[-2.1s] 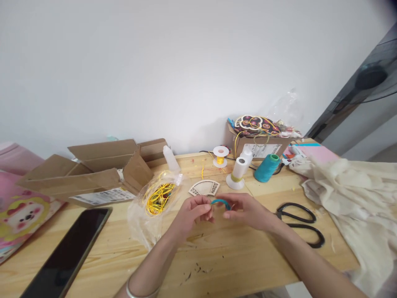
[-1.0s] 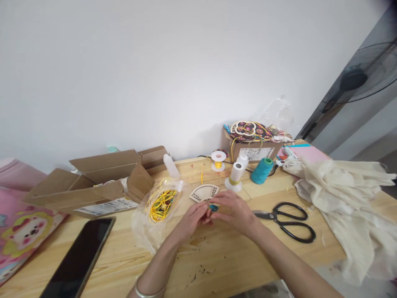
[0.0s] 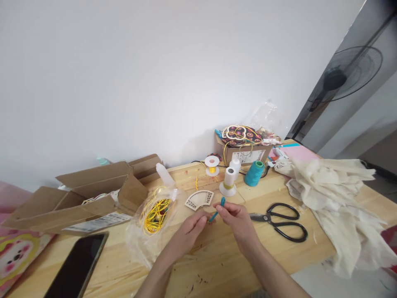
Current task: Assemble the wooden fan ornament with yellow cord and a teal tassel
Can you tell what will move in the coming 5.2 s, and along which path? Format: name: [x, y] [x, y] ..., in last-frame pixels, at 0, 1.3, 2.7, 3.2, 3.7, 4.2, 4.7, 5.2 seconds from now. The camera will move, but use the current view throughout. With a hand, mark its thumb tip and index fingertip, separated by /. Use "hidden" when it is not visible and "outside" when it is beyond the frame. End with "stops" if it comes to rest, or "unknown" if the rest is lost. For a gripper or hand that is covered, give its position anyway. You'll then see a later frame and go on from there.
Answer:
teal thread tassel: [218, 210] [200, 203] [200, 208] [207, 208] [209, 209] [206, 210] [209, 207] [215, 208]
large black scissors: [279, 221] [265, 236] [224, 249] [233, 244] [269, 240] [283, 215] [289, 220] [289, 220]
left hand: [207, 218]/[216, 222] [202, 206]/[206, 202] [202, 209]/[207, 203] [206, 213]/[213, 215] [208, 212]/[213, 212] [207, 212]/[214, 204] [213, 205]/[215, 201] [214, 211]/[214, 198]
right hand: [217, 207]/[212, 210] [259, 252]/[246, 222] [225, 237]/[210, 243] [230, 227]/[216, 238] [250, 237]/[246, 228] [279, 219]/[275, 208] [213, 217]/[208, 219] [223, 207]/[221, 211]

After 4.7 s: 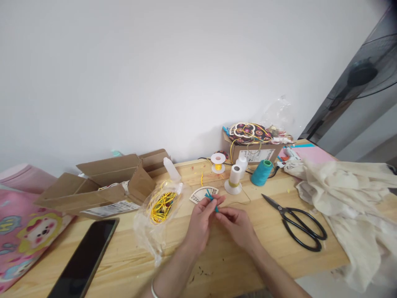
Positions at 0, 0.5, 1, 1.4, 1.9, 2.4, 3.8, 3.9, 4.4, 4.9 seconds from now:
teal thread tassel: [212, 201] [218, 203] [214, 211] [219, 202] [216, 208] [224, 200] [219, 200] [222, 195] [220, 204] [227, 202]
left hand: [216, 199]/[219, 196] [217, 206]/[217, 193] [219, 205]/[219, 204] [207, 208]/[211, 211] [220, 204]/[224, 204] [204, 197]/[206, 192] [215, 204]/[217, 211] [209, 201]/[211, 210] [220, 206]/[224, 215] [213, 202]/[216, 199]
right hand: [216, 211]/[210, 213] [227, 203]/[224, 206] [220, 199]/[218, 201] [228, 191]/[227, 194] [220, 201]/[219, 201] [232, 191]/[228, 189] [227, 193]/[226, 192] [234, 187]/[233, 185] [222, 199]/[220, 199] [235, 191]/[234, 188]

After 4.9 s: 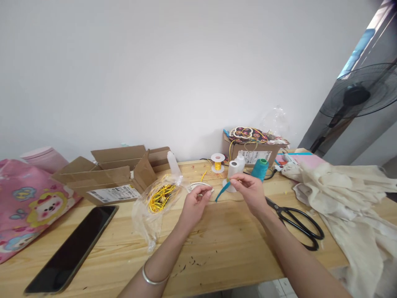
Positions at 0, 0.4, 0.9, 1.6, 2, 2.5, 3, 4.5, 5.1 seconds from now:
teal thread tassel: [223, 190] [216, 207] [227, 197] [219, 207] [217, 209] [221, 205] [220, 205] [219, 210] [218, 210]
left hand: [210, 191]/[213, 191] [218, 198]/[226, 203] [213, 210]/[218, 215] [218, 200]/[220, 198] [215, 204]/[220, 202] [214, 210]/[218, 213] [219, 199]/[222, 197] [221, 205]/[223, 204] [217, 208]/[221, 209]
right hand: [231, 180]/[230, 179] [217, 192]/[216, 192] [233, 185]/[232, 183] [218, 194]/[218, 193] [216, 197]/[216, 195] [223, 196]/[223, 193] [220, 195]/[221, 193] [218, 198]/[219, 195] [222, 196]/[222, 193]

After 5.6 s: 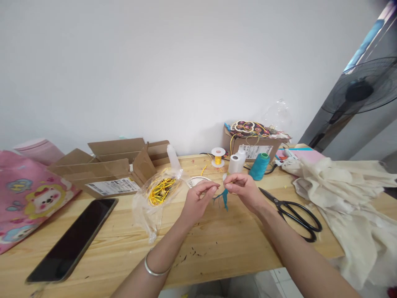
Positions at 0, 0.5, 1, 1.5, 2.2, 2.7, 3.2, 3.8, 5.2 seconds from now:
teal thread tassel: [225, 198] [225, 202] [224, 201] [220, 201] [218, 207] [228, 194] [229, 191] [219, 199] [219, 197]
left hand: [216, 188]/[220, 187] [224, 199]/[222, 193] [221, 196]/[225, 196] [217, 196]/[222, 197] [217, 200]/[220, 199] [211, 187]/[216, 183] [222, 201]/[231, 199] [219, 191]/[221, 188] [220, 194]/[221, 186]
right hand: [226, 187]/[226, 184] [222, 189]/[223, 186] [221, 190]/[222, 188] [219, 190]/[220, 187] [219, 193]/[220, 190] [232, 183]/[232, 180] [234, 178]/[235, 176] [219, 188]/[220, 186] [220, 187]/[222, 183]

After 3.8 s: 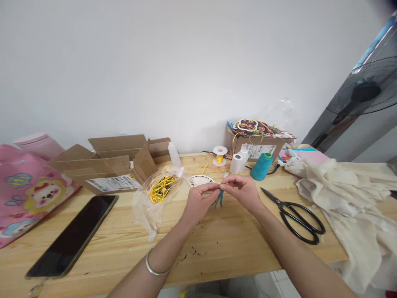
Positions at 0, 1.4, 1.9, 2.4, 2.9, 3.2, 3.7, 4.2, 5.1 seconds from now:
teal thread tassel: [220, 199] [221, 197] [216, 204] [233, 187] [220, 197] [220, 192] [225, 192] [221, 198] [222, 195]
left hand: [221, 191]/[223, 187] [222, 193]/[223, 185] [221, 200]/[221, 197] [214, 192]/[220, 192] [224, 195]/[228, 195] [221, 199]/[223, 202] [213, 187]/[216, 185] [223, 193]/[226, 192] [222, 192]/[224, 187]
right hand: [221, 187]/[222, 185] [222, 186]/[224, 183] [218, 191]/[220, 188] [238, 175]/[239, 173] [223, 185]/[225, 183] [225, 185]/[227, 182] [234, 181]/[235, 180] [223, 185]/[224, 183] [224, 185]/[226, 182]

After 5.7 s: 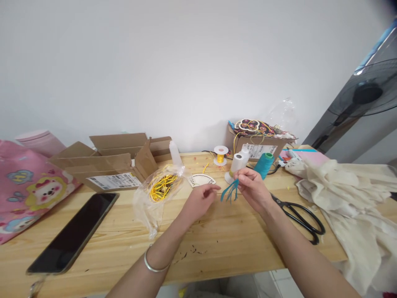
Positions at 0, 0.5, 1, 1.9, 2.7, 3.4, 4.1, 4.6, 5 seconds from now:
teal thread tassel: [231, 189] [223, 201] [217, 201] [219, 192] [219, 194] [231, 178] [205, 177] [206, 187] [208, 187]
left hand: [216, 194]/[222, 190] [225, 193]/[228, 197] [222, 199]/[222, 196] [224, 197]/[224, 200] [217, 183]/[227, 187] [224, 198]/[228, 211] [215, 184]/[220, 182] [207, 179]/[211, 177] [198, 174]/[200, 173]
right hand: [237, 177]/[239, 176] [222, 187]/[225, 185] [220, 191]/[222, 187] [229, 183]/[230, 181] [221, 186]/[223, 184] [241, 169]/[243, 167] [216, 189]/[211, 183] [211, 200]/[210, 203] [216, 198]/[217, 203]

